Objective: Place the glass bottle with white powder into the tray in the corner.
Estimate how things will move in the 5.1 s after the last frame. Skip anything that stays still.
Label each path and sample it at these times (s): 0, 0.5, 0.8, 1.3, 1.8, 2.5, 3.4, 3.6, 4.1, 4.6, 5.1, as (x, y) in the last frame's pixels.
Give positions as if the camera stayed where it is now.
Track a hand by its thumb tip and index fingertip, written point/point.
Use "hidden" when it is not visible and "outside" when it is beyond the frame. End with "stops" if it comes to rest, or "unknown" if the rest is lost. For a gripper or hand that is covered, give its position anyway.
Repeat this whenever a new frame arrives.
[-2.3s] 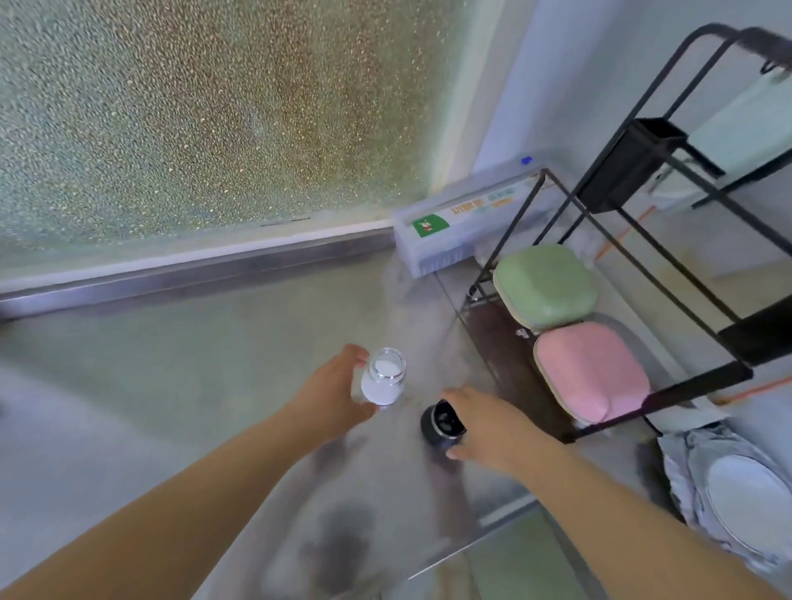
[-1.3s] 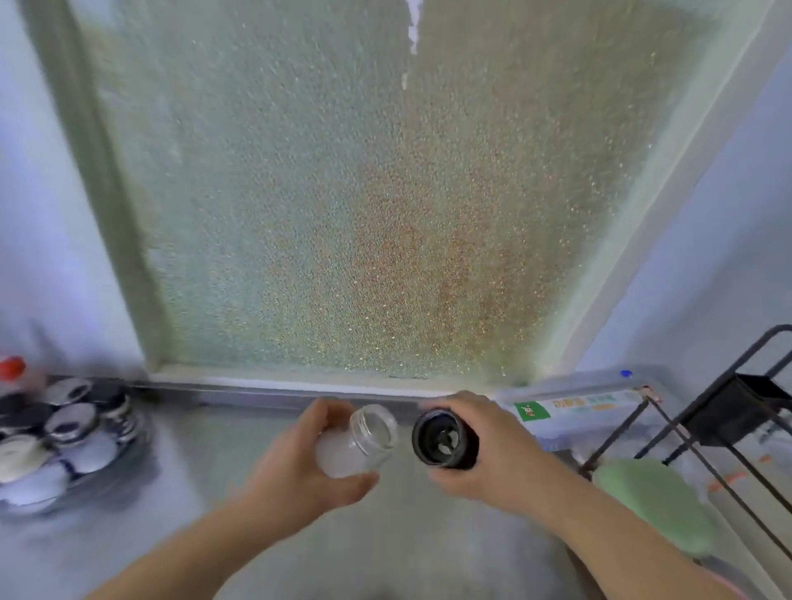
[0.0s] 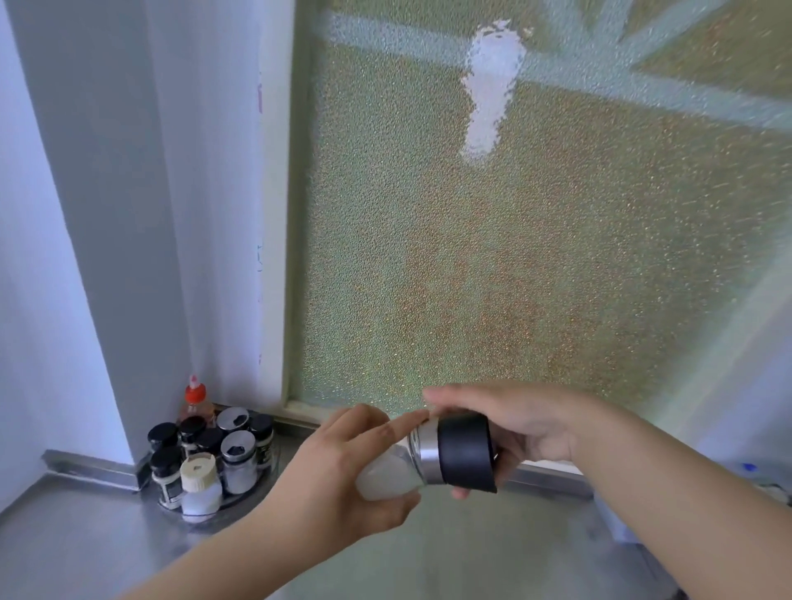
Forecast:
glass bottle with white powder: (394, 470) (402, 454) (404, 462) (389, 465) (391, 451) (403, 426) (391, 420) (386, 434) (387, 434) (356, 450) (311, 487)
black grinder cap: (459, 452) (462, 418) (465, 424) (453, 430) (447, 417) (438, 343) (426, 344) (415, 343) (420, 348) (390, 376) (337, 438)
round rotating spice tray: (220, 495) (220, 495) (220, 495) (220, 495) (220, 495) (220, 495) (220, 495) (220, 495) (220, 495) (220, 495) (230, 479)
cream-lidded white jar: (200, 486) (200, 486) (200, 486) (200, 486) (200, 486) (200, 486) (200, 486) (200, 486) (200, 486) (200, 486) (194, 466)
left hand: (419, 500)/(431, 408) (433, 489)/(434, 398) (433, 504)/(432, 416) (423, 502)/(428, 401) (420, 475)/(422, 390) (432, 413)/(423, 387) (432, 407)/(401, 380) (407, 400)/(422, 405) (416, 414)/(414, 398) (388, 445)/(367, 413) (260, 497)/(242, 441)
right hand: (409, 403)/(420, 442) (456, 465)/(424, 375) (450, 448)/(439, 412) (458, 477)/(431, 348) (412, 414)/(424, 413) (435, 376)/(405, 342) (389, 369)/(401, 355) (412, 369)/(396, 342) (389, 379)/(389, 348) (354, 414)/(373, 355) (315, 468)/(334, 426)

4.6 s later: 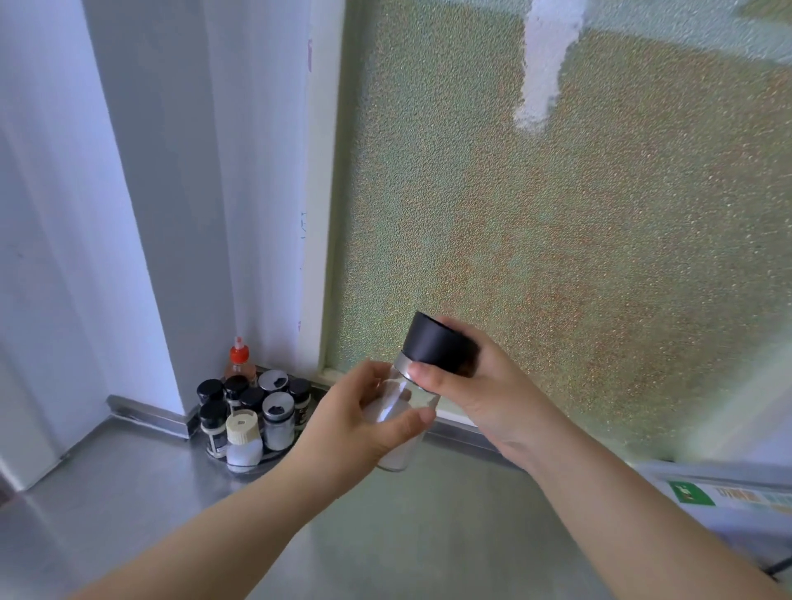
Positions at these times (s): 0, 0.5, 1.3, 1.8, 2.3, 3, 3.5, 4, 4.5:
glass bottle with white powder: (401, 418) (349, 451) (314, 421) (292, 399) (286, 411) (288, 410) (285, 414) (275, 419) (272, 420)
black grinder cap: (438, 346) (376, 406) (340, 389) (305, 376) (297, 382) (297, 382) (290, 385) (286, 392) (286, 395)
round rotating spice tray: (259, 450) (262, 425) (254, 427) (251, 426) (252, 430) stops
silver-lidded shaker: (278, 419) (278, 419) (278, 419) (233, 410) (226, 406) (217, 401) (219, 393) (223, 391) (227, 388)
silver-lidded shaker: (273, 382) (273, 382) (273, 382) (273, 382) (273, 382) (260, 402) (238, 406) stops
black-lidded spice jar: (299, 398) (299, 398) (299, 398) (299, 398) (236, 425) (236, 449) (232, 437) (228, 426) (216, 433)
cream-lidded white jar: (244, 439) (233, 412) (201, 389) (200, 349) stops
left hand: (436, 415)/(412, 382) (299, 456)/(283, 402) (205, 439)/(214, 403) (201, 459)/(239, 419) (224, 437)/(247, 405) (267, 419)/(270, 401) (250, 437)/(252, 398) (234, 425)/(235, 395) (238, 400)/(220, 395)
right hand: (401, 381)/(420, 325) (354, 433)/(373, 394) (321, 411)/(337, 380) (295, 396)/(303, 367) (288, 405)/(291, 371) (289, 403)/(291, 371) (284, 403)/(288, 380) (280, 413)/(282, 385) (280, 414)/(281, 388)

